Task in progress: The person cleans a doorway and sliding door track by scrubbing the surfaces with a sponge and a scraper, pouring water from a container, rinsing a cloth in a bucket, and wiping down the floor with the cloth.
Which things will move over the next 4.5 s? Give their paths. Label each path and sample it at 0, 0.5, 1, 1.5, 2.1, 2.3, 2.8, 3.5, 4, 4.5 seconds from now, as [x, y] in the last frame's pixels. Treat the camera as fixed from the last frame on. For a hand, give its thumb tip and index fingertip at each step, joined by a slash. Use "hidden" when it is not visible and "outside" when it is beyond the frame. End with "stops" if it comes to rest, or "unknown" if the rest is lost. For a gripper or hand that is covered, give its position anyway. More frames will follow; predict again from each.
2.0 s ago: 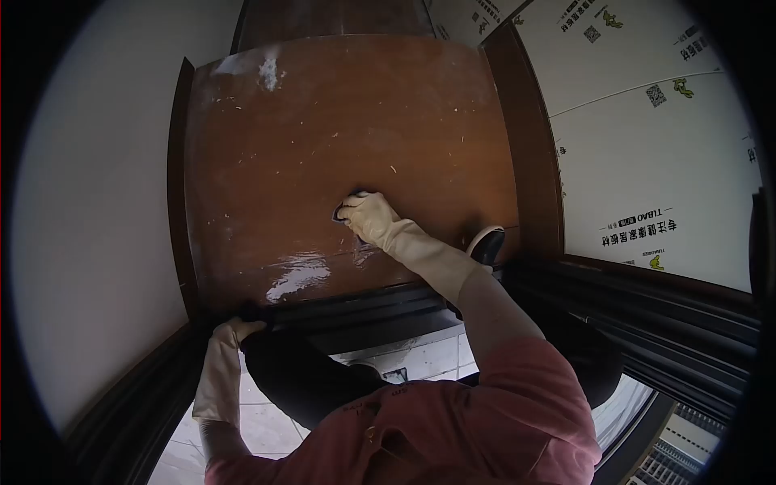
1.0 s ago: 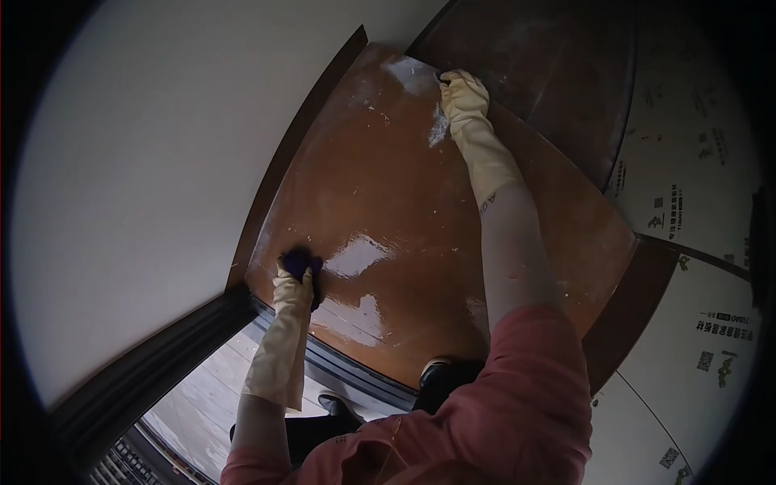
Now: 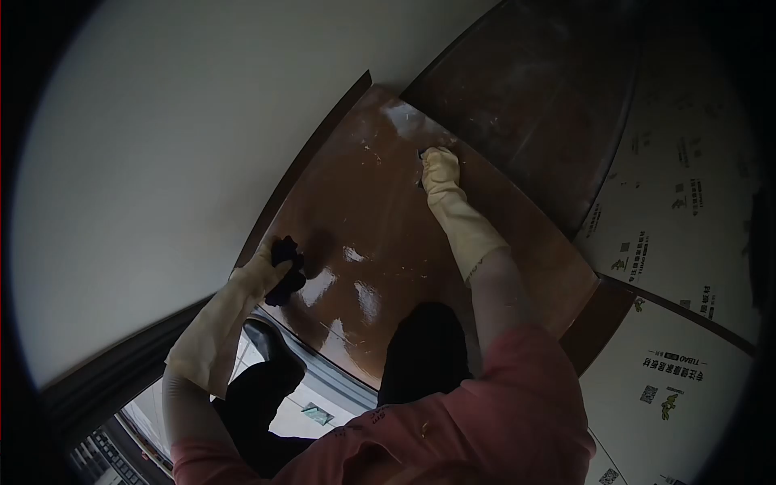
blue scouring sponge: [424, 160] [462, 201] [395, 106] [396, 136] [480, 174] [396, 109] [516, 200] [430, 174] [435, 178] [426, 170]
purple cloth: [286, 268] [319, 242] [321, 235] [307, 240] [289, 250] [293, 255] [300, 261] [339, 245] [332, 243] [326, 250]
left hand: [288, 265]/[275, 238] [319, 245]/[308, 221] [321, 234]/[314, 220] [306, 236]/[300, 224] [289, 244]/[281, 227] [295, 248]/[288, 235] [300, 252]/[293, 251] [344, 250]/[337, 225] [334, 250]/[327, 227] [328, 253]/[322, 232]
right hand: [420, 149]/[418, 154] [461, 188]/[457, 192] [400, 105]/[401, 108] [397, 121]/[396, 124] [476, 161]/[473, 156] [403, 103]/[404, 106] [520, 190]/[518, 193] [434, 167]/[432, 170] [439, 165]/[439, 169] [430, 170]/[429, 165]

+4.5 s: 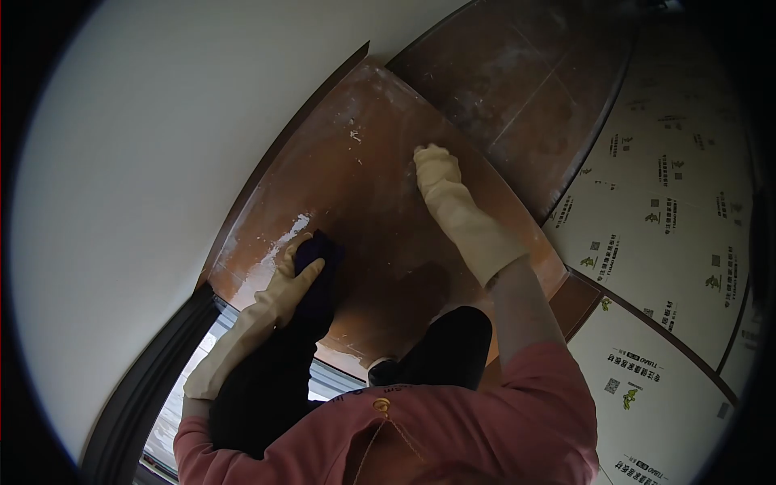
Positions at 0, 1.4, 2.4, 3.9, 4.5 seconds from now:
blue scouring sponge: [420, 160] [404, 163] [413, 203] [431, 125] [353, 95]
purple cloth: [316, 258] [315, 258] [309, 254] [318, 255] [327, 247]
left hand: [321, 264]/[309, 235] [314, 268]/[304, 237] [311, 256]/[302, 233] [316, 262]/[306, 231] [334, 252]/[322, 222]
right hand: [425, 161]/[422, 154] [413, 146]/[409, 142] [408, 170]/[411, 173] [446, 121]/[446, 113] [362, 87]/[358, 82]

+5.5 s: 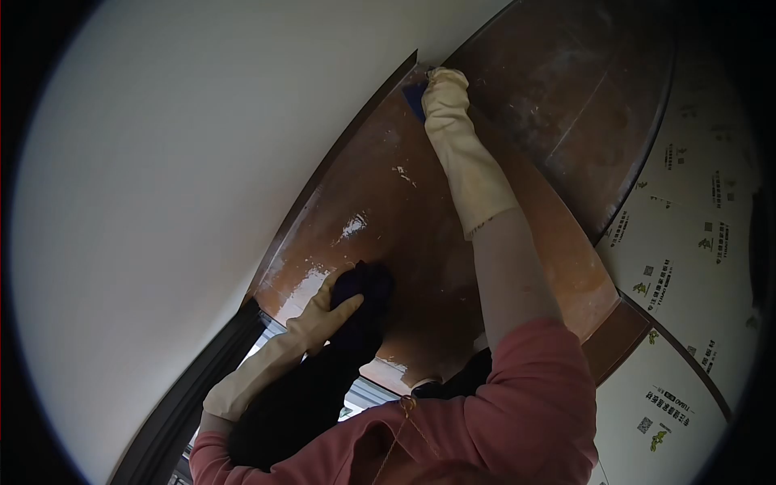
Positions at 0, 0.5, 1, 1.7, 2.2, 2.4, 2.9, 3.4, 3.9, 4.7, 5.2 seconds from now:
blue scouring sponge: [417, 96] [301, 214] [434, 129] [496, 178] [453, 154] [503, 218] [454, 186] [482, 214] [453, 201] [511, 204] [477, 148]
purple cloth: [361, 291] [336, 319] [346, 300] [360, 289] [386, 297] [375, 302] [376, 304] [373, 306] [382, 308] [374, 291] [370, 294]
left hand: [360, 301]/[349, 266] [330, 313]/[316, 292] [354, 306]/[338, 279] [362, 296]/[354, 260] [389, 307]/[383, 265] [383, 311]/[375, 272] [383, 310]/[376, 272] [379, 314]/[375, 275] [391, 308]/[386, 271] [377, 298]/[374, 261] [367, 305]/[365, 268]
right hand: [436, 91]/[430, 91] [325, 140]/[329, 149] [441, 127]/[437, 122] [501, 175]/[495, 165] [464, 154]/[458, 147] [499, 198]/[494, 193] [460, 167]/[457, 163] [477, 192]/[476, 193] [454, 179]/[452, 183] [522, 187]/[522, 184] [501, 143]/[500, 138]

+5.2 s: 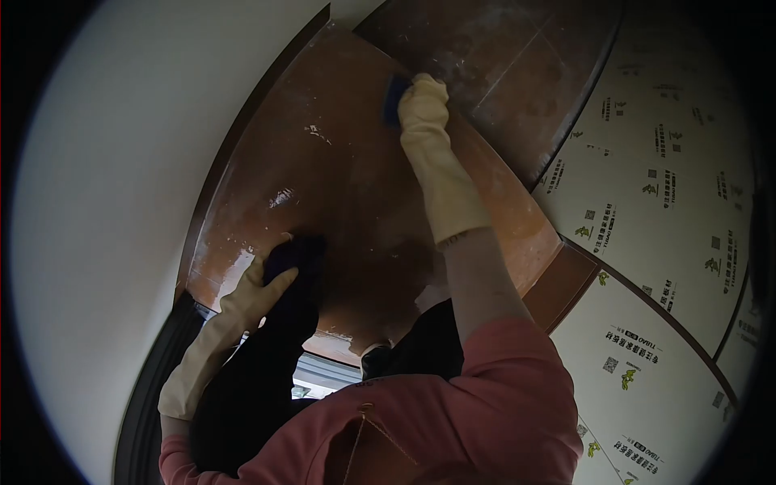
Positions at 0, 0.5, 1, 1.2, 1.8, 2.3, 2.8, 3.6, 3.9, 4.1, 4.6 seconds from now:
blue scouring sponge: [396, 99] [332, 58] [313, 64] [315, 50] [496, 188] [544, 233] [544, 230] [425, 235] [519, 270] [450, 307] [484, 321]
purple cloth: [293, 263] [265, 268] [267, 276] [273, 271] [263, 283] [283, 292] [336, 296] [383, 304] [394, 314] [399, 317] [414, 317]
left hand: [292, 275]/[284, 236] [265, 278]/[254, 244] [267, 286]/[254, 251] [270, 284]/[259, 247] [268, 287]/[258, 266] [282, 310]/[292, 283] [338, 310]/[340, 268] [383, 318]/[387, 278] [389, 327]/[395, 287] [398, 327]/[408, 289] [416, 326]/[419, 285]
right hand: [422, 92]/[421, 87] [337, 44]/[340, 49] [313, 50]/[317, 47] [309, 34]/[310, 33] [509, 185]/[509, 188] [551, 235]/[552, 233] [554, 229]/[556, 232] [425, 248]/[426, 227] [508, 270]/[521, 261] [435, 311]/[449, 303] [476, 320]/[490, 317]

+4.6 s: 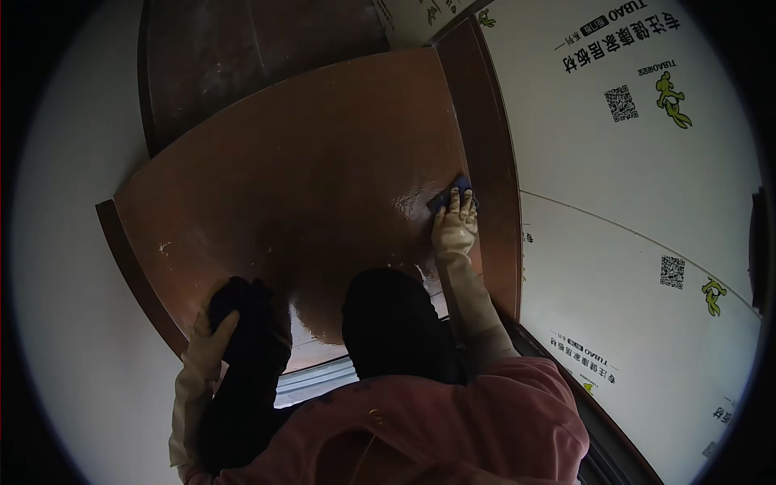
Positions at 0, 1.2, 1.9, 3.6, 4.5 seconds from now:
blue scouring sponge: [452, 200] [452, 193] [365, 265] [185, 232] [277, 440]
purple cloth: [239, 309] [242, 306] [232, 311] [288, 442] [233, 409]
left hand: [236, 318]/[226, 282] [236, 320]/[227, 284] [222, 318]/[215, 284] [292, 445]/[274, 431] [261, 445]/[255, 431]
right hand: [441, 208]/[456, 190] [443, 207]/[457, 188] [368, 294]/[354, 276] [177, 241]/[177, 226] [244, 413]/[234, 409]

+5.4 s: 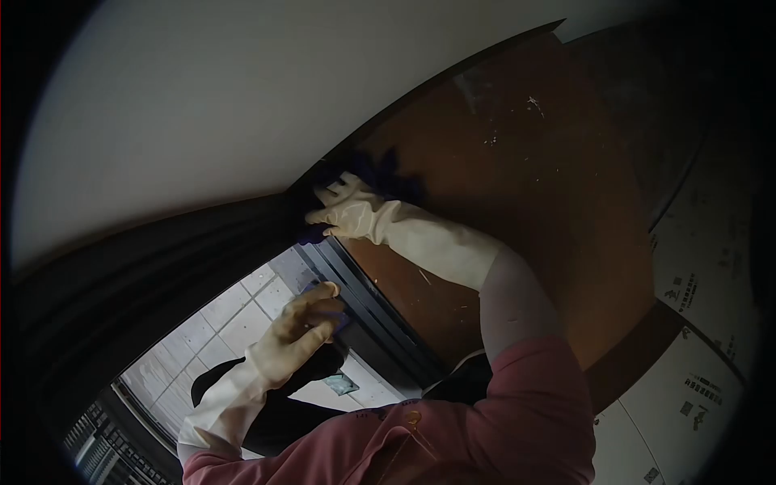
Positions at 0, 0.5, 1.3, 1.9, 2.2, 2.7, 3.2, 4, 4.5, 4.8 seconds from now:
blue scouring sponge: [330, 318] [462, 147] hidden hidden [468, 146] [476, 145] [477, 152] [316, 309] [320, 300] [315, 294]
purple cloth: [358, 188] [563, 62] [427, 108] [561, 57] [572, 69] [649, 268] [635, 301] [585, 288] [531, 162] [515, 144]
left hand: [325, 331]/[328, 289] [469, 166]/[475, 139] [467, 165]/[464, 144] [470, 155]/[467, 131] [471, 155]/[469, 130] [482, 151]/[485, 127] [484, 152]/[488, 130] [323, 324]/[307, 278] [338, 317]/[318, 282] [317, 305]/[319, 280]
right hand: [327, 230]/[317, 211] [556, 52]/[563, 43] [434, 124]/[425, 118] [536, 56]/[540, 47] [544, 44]/[550, 42] [649, 251]/[653, 253] [642, 304]/[648, 303] [569, 279]/[588, 285] [560, 139]/[557, 123] [508, 125]/[526, 100]

